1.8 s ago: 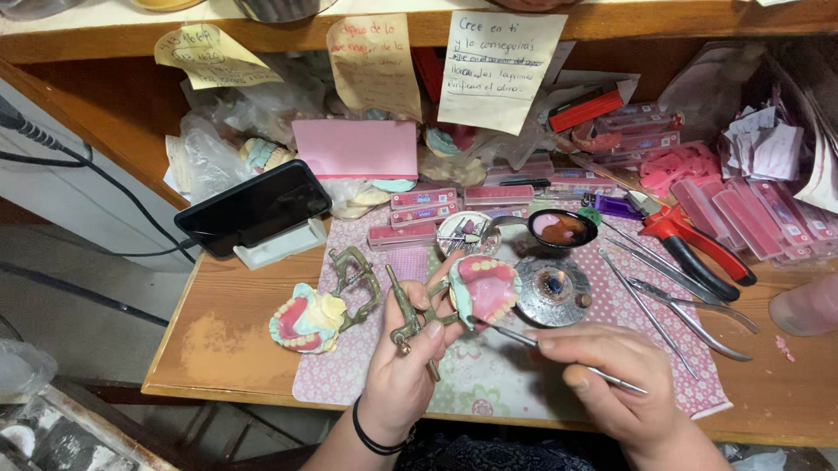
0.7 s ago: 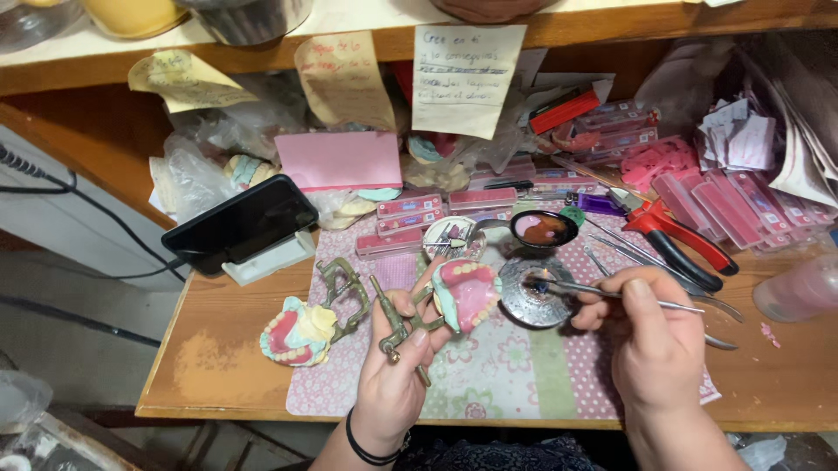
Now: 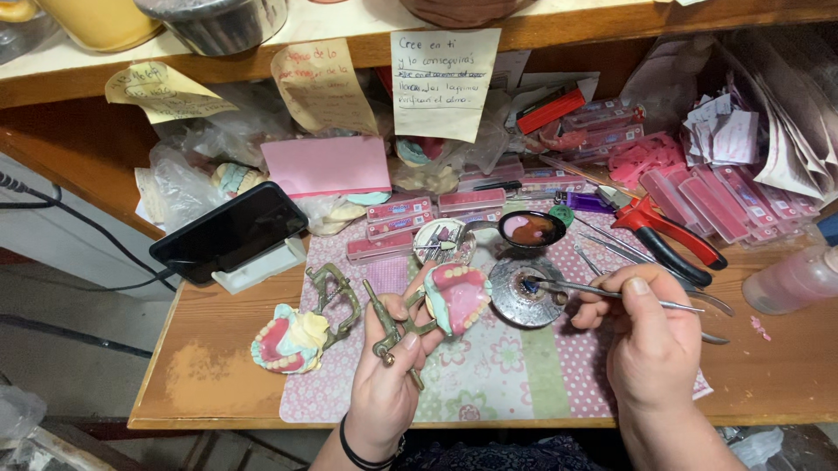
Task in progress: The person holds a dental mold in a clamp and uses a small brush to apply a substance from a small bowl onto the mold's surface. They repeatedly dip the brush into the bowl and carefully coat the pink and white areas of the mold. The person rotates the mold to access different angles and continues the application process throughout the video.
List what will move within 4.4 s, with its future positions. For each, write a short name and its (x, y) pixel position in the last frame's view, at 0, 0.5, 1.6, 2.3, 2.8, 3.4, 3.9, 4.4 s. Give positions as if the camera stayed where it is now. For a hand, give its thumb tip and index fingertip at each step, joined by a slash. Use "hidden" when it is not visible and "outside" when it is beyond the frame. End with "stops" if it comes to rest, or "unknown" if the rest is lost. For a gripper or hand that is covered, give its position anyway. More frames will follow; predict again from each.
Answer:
slim metal wax applicator tool: (615, 296) (616, 296) (548, 346) (549, 346) (545, 345) (548, 344) (559, 336) (620, 284)
left hand: (416, 332)/(406, 324) (417, 329)/(407, 323) (413, 339)/(406, 326) (404, 333)/(401, 325) (399, 327)/(401, 317) (397, 323)/(403, 307) (397, 325)/(403, 309) (433, 379)/(415, 309)
right hand: (632, 280)/(607, 290) (632, 279)/(608, 290) (553, 354)/(525, 341) (555, 354)/(526, 338) (555, 355)/(527, 343) (566, 352)/(538, 344) (580, 342)/(556, 335) (644, 273)/(617, 277)

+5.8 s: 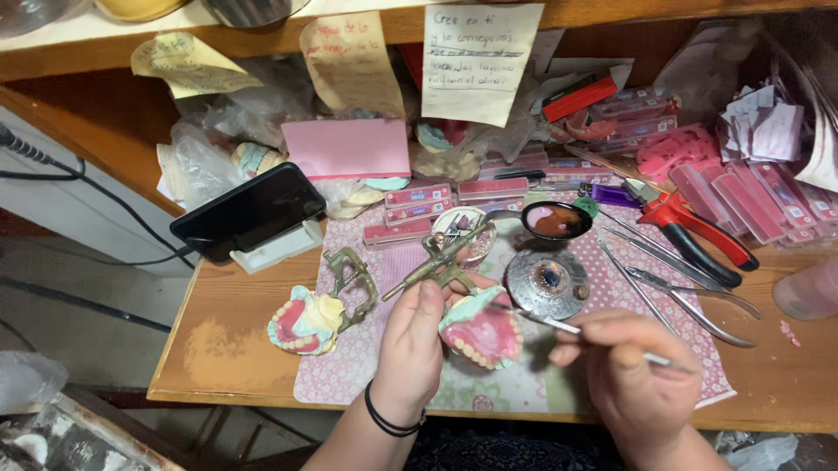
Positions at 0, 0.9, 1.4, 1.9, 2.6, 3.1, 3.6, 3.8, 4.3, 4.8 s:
slim metal wax applicator tool: (589, 336) (574, 355) (572, 358) (631, 302) (611, 325) (558, 354) (562, 355) (566, 346) (582, 343) (583, 333)
left hand: (433, 282)/(473, 260) (432, 279)/(484, 288) (428, 278)/(477, 289) (425, 277)/(468, 278) (419, 274)/(463, 275) (419, 274)/(468, 283) (418, 272)/(459, 274) (420, 273)/(468, 282) stops
right hand: (621, 359)/(595, 334) (586, 364)/(559, 347) (586, 368)/(559, 354) (642, 299)/(616, 295) (622, 327)/(596, 313) (572, 364)/(542, 346) (576, 362)/(547, 351) (580, 356)/(550, 340) (585, 347)/(558, 336) (597, 339)/(571, 325)

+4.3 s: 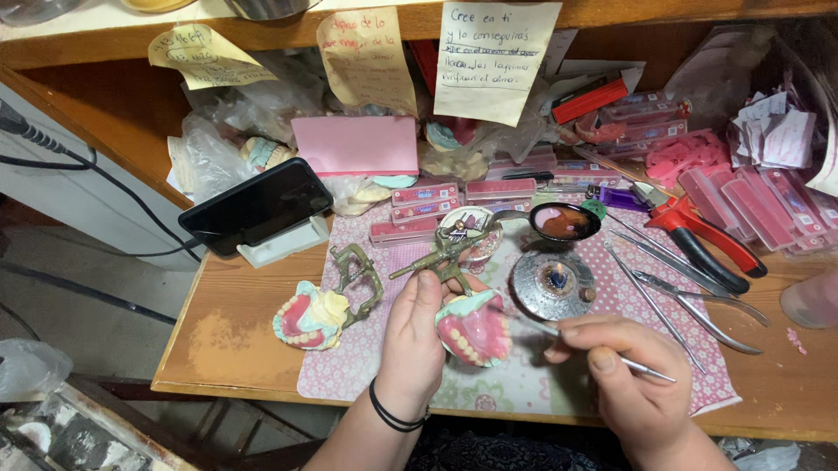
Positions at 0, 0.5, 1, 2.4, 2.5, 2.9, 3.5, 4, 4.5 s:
slim metal wax applicator tool: (592, 347) (592, 337) (596, 340) (645, 316) (656, 330) (672, 322) hidden hidden hidden
left hand: (428, 273)/(476, 287) (425, 272)/(472, 282) (425, 271)/(466, 260) (421, 276)/(456, 258) (421, 276)/(455, 257) (423, 277)/(459, 260) stops
right hand: (595, 350)/(567, 339) (607, 344)/(580, 328) (613, 345)/(586, 334) (657, 338)/(656, 321) (655, 338)/(648, 315) (667, 321)/(649, 309) (590, 301)/(599, 292) (590, 302)/(609, 306) (598, 303)/(611, 306)

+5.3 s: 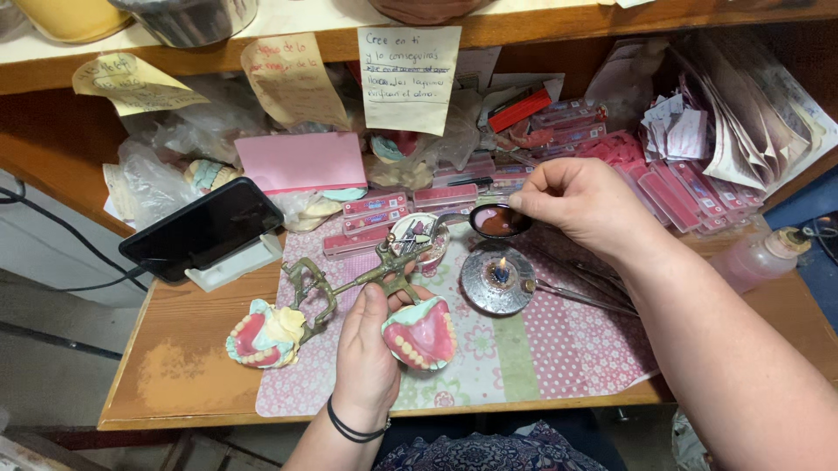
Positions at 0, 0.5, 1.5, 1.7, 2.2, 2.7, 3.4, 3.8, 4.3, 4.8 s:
upper denture mold on brass clamp: (419, 334) (419, 334) (420, 333) (418, 333) (418, 333) (403, 342) (389, 403) (373, 315) (374, 310) (385, 305)
left hand: (373, 287)/(409, 270) (371, 286)/(409, 267) (372, 287)/(406, 267) (370, 287)/(406, 266) (370, 285)/(406, 267) (362, 285)/(400, 278) (408, 326)/(422, 359) (361, 357)/(402, 298) (396, 339)/(406, 306) (398, 337)/(412, 327)
right hand: (510, 199)/(534, 211) (565, 217)/(556, 205) (579, 229)/(584, 232) (540, 205)/(531, 201) (526, 197)/(523, 197) (586, 204)/(591, 155) (447, 331)/(430, 295) (463, 337)/(463, 322) (437, 414)/(445, 375) (553, 316)/(570, 313)

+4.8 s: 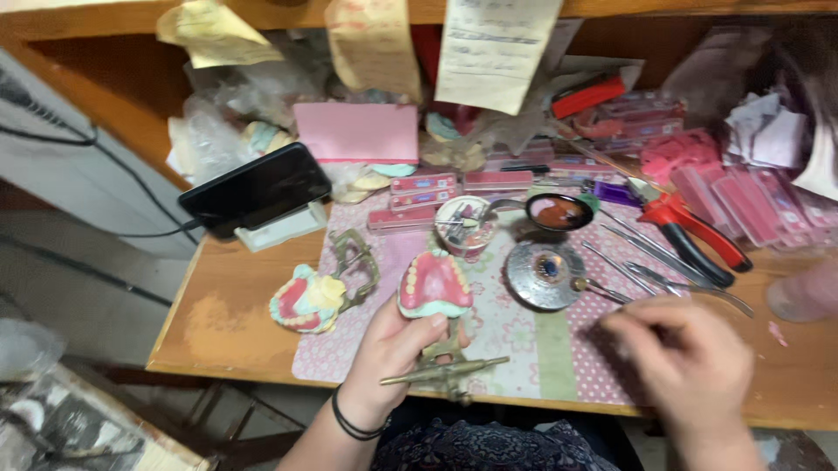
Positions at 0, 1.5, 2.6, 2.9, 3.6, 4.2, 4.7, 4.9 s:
upper denture mold on brass clamp: (435, 285) (487, 315) (486, 320) (486, 324) (484, 330) stops
slim metal wax applicator tool: (615, 297) (716, 246) (640, 269) (601, 303) (582, 305) (579, 315) (576, 309) (592, 303)
left hand: (446, 318)/(459, 310) (479, 343)/(492, 346) (475, 350)/(490, 352) (476, 352)/(498, 351) (470, 356)/(505, 341) (468, 357)/(479, 359) (469, 354)/(509, 316) (468, 358)/(483, 362)
right hand: (608, 318)/(628, 317) (691, 226)/(664, 194) (646, 258)/(620, 259) (611, 294)/(589, 299) (593, 301)/(570, 302) (590, 307)/(566, 314) (589, 309)/(566, 305) (605, 306)/(580, 300)

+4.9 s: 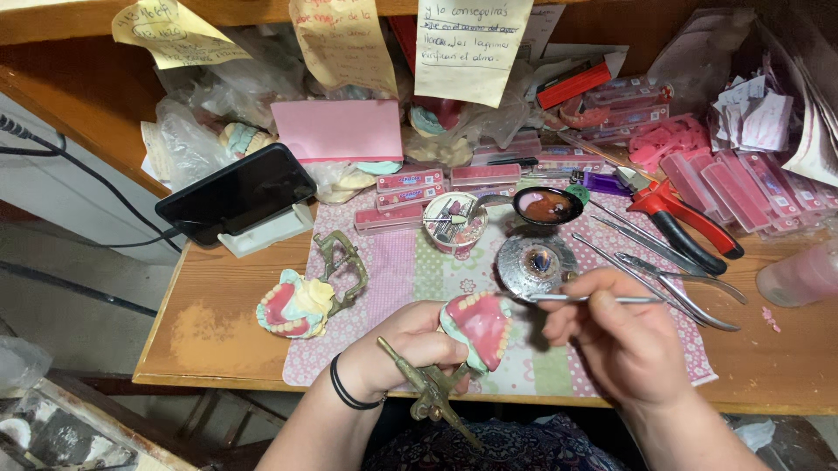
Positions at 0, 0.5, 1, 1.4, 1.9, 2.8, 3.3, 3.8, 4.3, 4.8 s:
upper denture mold on brass clamp: (474, 331) (473, 329) (472, 322) (474, 318) (471, 319) (472, 321) (473, 321) (434, 299) (440, 333) (211, 296)
slim metal wax applicator tool: (583, 298) (660, 239) (670, 301) (643, 300) (626, 300) stops
left hand: (460, 357)/(475, 361) (468, 354)/(478, 364) (464, 348)/(476, 355) (465, 347)/(476, 354) (466, 347)/(470, 355) (460, 352)/(483, 348) (464, 351)/(485, 348) (452, 318)/(447, 272) (396, 340)/(450, 295) (255, 306)/(197, 268)
right hand: (597, 299)/(571, 294) (656, 231)/(634, 227) (707, 359)/(659, 251) (638, 302)/(626, 293) (582, 317)/(593, 336) (562, 331)/(586, 348) (562, 332)/(586, 349) (565, 333)/(586, 351) (565, 334)/(584, 349) (545, 341)/(554, 331)

